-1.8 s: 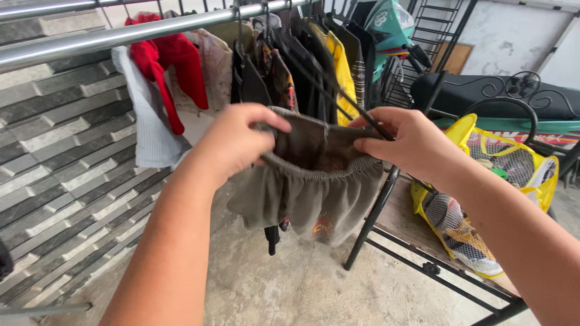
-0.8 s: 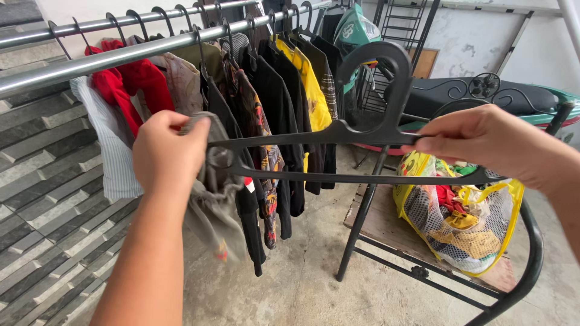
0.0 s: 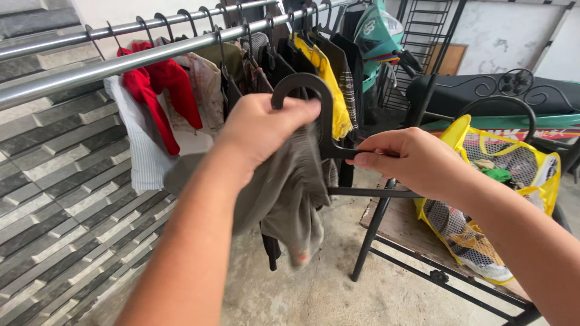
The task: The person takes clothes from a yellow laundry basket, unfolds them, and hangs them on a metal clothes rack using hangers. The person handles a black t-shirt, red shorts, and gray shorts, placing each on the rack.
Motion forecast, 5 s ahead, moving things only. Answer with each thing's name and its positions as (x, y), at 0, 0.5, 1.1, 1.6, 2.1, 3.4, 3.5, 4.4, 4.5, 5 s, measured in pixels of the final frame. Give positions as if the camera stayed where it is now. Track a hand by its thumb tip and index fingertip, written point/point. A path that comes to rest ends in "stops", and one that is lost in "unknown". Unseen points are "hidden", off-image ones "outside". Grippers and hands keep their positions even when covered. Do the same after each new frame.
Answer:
gray shorts: (276, 186) (286, 180) (308, 174) (292, 158) (291, 155) (352, 157) (333, 150) (197, 112) (196, 103) (186, 89)
black plastic hanger: (330, 149) (347, 138) (373, 126) (343, 78) (280, 85) (334, 100) (318, 97) (183, 82) (180, 75) (165, 50)
left hand: (312, 105)/(307, 110) (296, 120)/(292, 114) (316, 111)/(308, 107) (289, 84)/(282, 92) (238, 103)/(232, 98) (200, 120)/(201, 125) (166, 128)/(169, 133) (158, 70)/(156, 75) (163, 67)/(163, 71) (164, 72)/(162, 81)
right hand: (356, 159)/(360, 152) (369, 147)/(371, 150) (396, 134)/(392, 128) (361, 180)/(350, 146) (404, 150)/(401, 141) (383, 128)/(379, 128) (369, 133)/(358, 129) (197, 102)/(189, 89) (193, 93)/(185, 79) (182, 69)/(174, 60)

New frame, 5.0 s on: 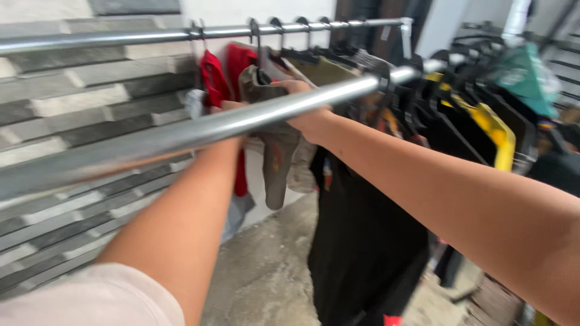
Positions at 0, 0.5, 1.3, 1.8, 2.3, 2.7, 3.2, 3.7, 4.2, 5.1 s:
gray shorts: (275, 136) (246, 102) (258, 115) stops
black plastic hanger: (261, 74) (227, 58) (249, 75) hidden hidden hidden hidden hidden hidden hidden
left hand: (251, 98)/(244, 106) (248, 104)/(251, 121) (264, 154)/(291, 154) (574, 316)/outside unknown
right hand: (276, 103)/(268, 88) (244, 80)/(244, 66) (284, 152)/(274, 155) (525, 291)/(521, 242) outside outside outside outside outside outside

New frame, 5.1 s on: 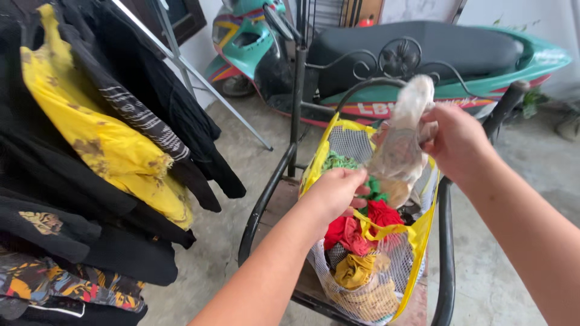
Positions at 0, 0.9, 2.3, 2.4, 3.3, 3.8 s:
cream cartoon-print shorts: (401, 145) (103, 209) (77, 272) (81, 270) (68, 274) (50, 255)
left hand: (363, 168)/(367, 176) (47, 150)/(109, 139) (53, 214)/(54, 198) (44, 209)/(56, 201) (2, 200)/(51, 186) outside/(32, 200)
right hand: (423, 117)/(421, 113) (137, 166)/(150, 168) (98, 154)/(88, 166) (77, 161)/(75, 173) (64, 218)/(96, 201) (4, 187)/(23, 183)

